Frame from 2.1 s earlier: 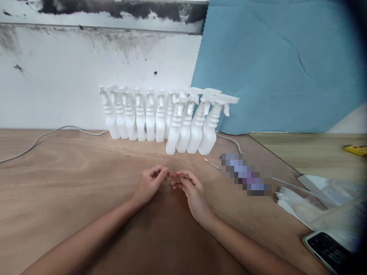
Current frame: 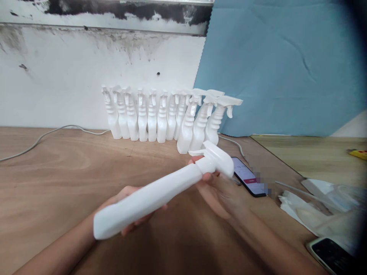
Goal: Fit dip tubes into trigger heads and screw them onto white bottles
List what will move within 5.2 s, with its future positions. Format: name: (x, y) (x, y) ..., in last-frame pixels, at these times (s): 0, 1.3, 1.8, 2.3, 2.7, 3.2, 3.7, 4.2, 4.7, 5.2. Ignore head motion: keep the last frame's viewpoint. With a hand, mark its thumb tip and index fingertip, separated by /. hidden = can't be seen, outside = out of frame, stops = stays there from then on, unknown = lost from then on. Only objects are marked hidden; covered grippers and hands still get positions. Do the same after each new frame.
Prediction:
white plastic bottle: (146, 200) hidden (65, 134) (64, 128) stops
white trigger spray head: (214, 160) (290, 147) (216, 162) (210, 168) (195, 180) (167, 180) (162, 176) (163, 177) (166, 179) (170, 186)
thin translucent dip tube: hidden (206, 169) (259, 229) (286, 249) (249, 223) stops
small screwdriver-like pick: (235, 181) (235, 181) (235, 181) (235, 181) (235, 181) (235, 181) (235, 181) (225, 170) (206, 207) (211, 213)
right hand: (204, 171)/(197, 159) (287, 173)/(266, 147) (216, 169)/(210, 172) (208, 177)/(205, 172) (194, 191)/(194, 190) (205, 180)/(206, 172) (222, 174)/(217, 174) (227, 171)/(222, 161) (192, 200)/(188, 199) (193, 201)/(190, 212)

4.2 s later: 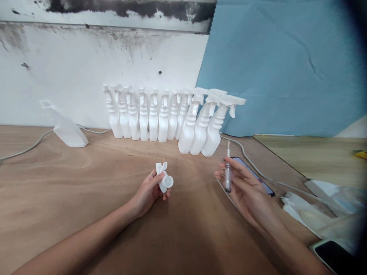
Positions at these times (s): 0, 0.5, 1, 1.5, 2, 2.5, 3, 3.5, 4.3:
white trigger spray head: (164, 177) (167, 179) (171, 186) (166, 180) (167, 180) (164, 180) (165, 185) stops
small screwdriver-like pick: (228, 171) (208, 208) (213, 215) (205, 213) (201, 229) (216, 209) (219, 204) (230, 198) (265, 195)
white plastic bottle: (187, 134) (187, 134) (187, 134) (187, 134) (187, 134) (187, 134) (187, 134) (179, 140) (201, 196)
white trigger spray head: (198, 99) (198, 99) (198, 99) (198, 99) (198, 99) (198, 99) (198, 99) (198, 98) (241, 170)
left hand: (166, 172)/(164, 177) (170, 176)/(167, 178) (175, 184)/(172, 185) (168, 174)/(165, 181) (167, 174)/(166, 178) (167, 180)/(164, 176) (189, 151)/(179, 137) (169, 142)/(171, 135) (193, 240)/(197, 176)
right hand: (229, 172)/(224, 161) (194, 200)/(189, 199) (194, 201)/(191, 213) (190, 202)/(179, 206) (183, 224)/(175, 200) (202, 196)/(191, 195) (207, 189)/(195, 193) (223, 186)/(201, 182) (234, 174)/(228, 178)

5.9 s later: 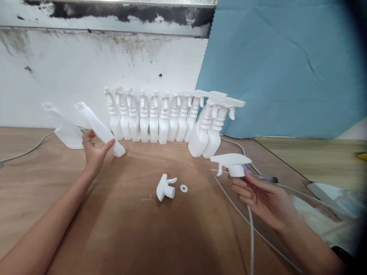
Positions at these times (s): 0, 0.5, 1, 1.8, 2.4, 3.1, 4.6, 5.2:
small screwdriver-like pick: (257, 177) (231, 187) (227, 190) (240, 194) (207, 220) (206, 237) (210, 234) (218, 261)
white plastic bottle: (102, 131) (95, 131) stops
white trigger spray head: (232, 163) (215, 172) (210, 170) (219, 166) (171, 194) (167, 195) (167, 203) (162, 187)
thin translucent dip tube: (252, 233) (283, 225) (250, 205) stops
left hand: (113, 141)/(92, 131) (111, 138)/(84, 129) (112, 139)/(90, 131) (176, 209)/(181, 206) (175, 191)/(174, 189) (173, 185)/(171, 188) (177, 197)/(172, 198) (164, 181)/(163, 180)
right hand: (241, 173)/(233, 173) (219, 180)/(216, 173) (214, 183)/(213, 172) (224, 180)/(223, 165) (196, 215)/(187, 194) (195, 224)/(185, 221) (192, 226)/(187, 229) (190, 254)/(178, 217)

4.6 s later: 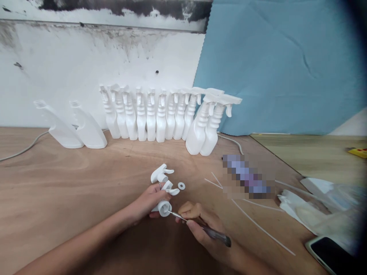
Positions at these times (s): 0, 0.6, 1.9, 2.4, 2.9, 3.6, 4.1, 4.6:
small screwdriver-like pick: (206, 230) (214, 255) (217, 203) (219, 201) (219, 200) (219, 201) (223, 200) (243, 201)
white trigger spray head: (165, 200) (159, 185) (170, 184) stops
white plastic bottle: (196, 134) (196, 134) (196, 134) (198, 133) (193, 134) (188, 132) (189, 129) (183, 239)
white trigger spray head: (210, 99) (210, 99) (210, 99) (211, 99) (204, 100) (196, 99) (196, 94) (237, 184)
left hand: (175, 195)/(170, 195) (161, 179)/(160, 178) (167, 194)/(170, 177) (204, 146)/(191, 128) (186, 141)/(180, 126) (186, 144)/(178, 126) (192, 140)/(182, 127) (180, 210)/(191, 205)
right hand: (189, 223)/(184, 225) (187, 249)/(175, 214) (203, 188)/(192, 186) (206, 185)/(196, 185) (206, 184)/(196, 186) (206, 185)/(195, 187) (210, 184)/(199, 185) (234, 197)/(212, 184)

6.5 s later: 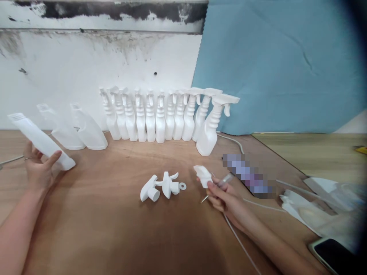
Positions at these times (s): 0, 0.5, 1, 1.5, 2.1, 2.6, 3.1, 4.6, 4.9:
small screwdriver-like pick: (220, 185) (238, 184) (228, 182) (223, 192) (217, 196) (216, 204) (209, 227) (218, 237) (222, 234)
white plastic bottle: (45, 144) (51, 137) (54, 135) (57, 138) stops
white trigger spray head: (203, 175) (217, 166) (217, 165) (210, 169) (202, 174) (198, 179) (181, 202) (168, 199) (170, 207)
thin translucent dip tube: (238, 241) (209, 182) (247, 208) stops
left hand: (66, 151)/(38, 139) (77, 145)/(37, 139) (78, 146)/(38, 139) (116, 154)/(116, 147) (115, 152)/(111, 144) (145, 177)/(148, 178) (183, 219)/(177, 198) (172, 197)/(172, 193) (176, 204)/(174, 199)
right hand: (208, 181)/(202, 184) (215, 175)/(212, 171) (217, 175)/(215, 171) (212, 180)/(209, 170) (205, 185)/(201, 174) (201, 190)/(200, 180) (189, 217)/(183, 200) (192, 214)/(195, 227) (196, 213)/(198, 231)

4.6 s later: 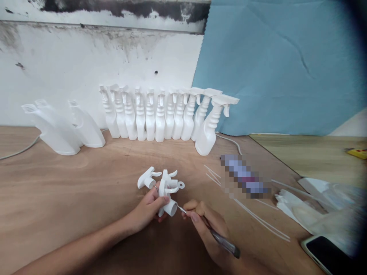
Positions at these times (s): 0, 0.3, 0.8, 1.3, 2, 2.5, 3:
small screwdriver-like pick: (215, 235) (220, 231) (204, 225) (212, 232) (215, 209) (226, 170) (237, 132)
white trigger spray head: (167, 197) (168, 205) (163, 195) (161, 189) (161, 196) (159, 202) (156, 199)
white ring gasket: hidden hidden hidden (175, 201) (182, 195) stops
white spray bottle with trigger head: (210, 127) (210, 127) (210, 127) (210, 127) (210, 127) (210, 127) (225, 126)
left hand: (171, 196)/(170, 192) (175, 202)/(172, 197) (167, 188)/(168, 188) (165, 194)/(163, 184) (163, 201)/(168, 179) (162, 198)/(168, 191) (163, 197)/(165, 180)
right hand: (191, 212)/(193, 225) (195, 211)/(196, 229) (190, 221)/(177, 211) (193, 216)/(181, 201) (200, 192)/(196, 199) unknown

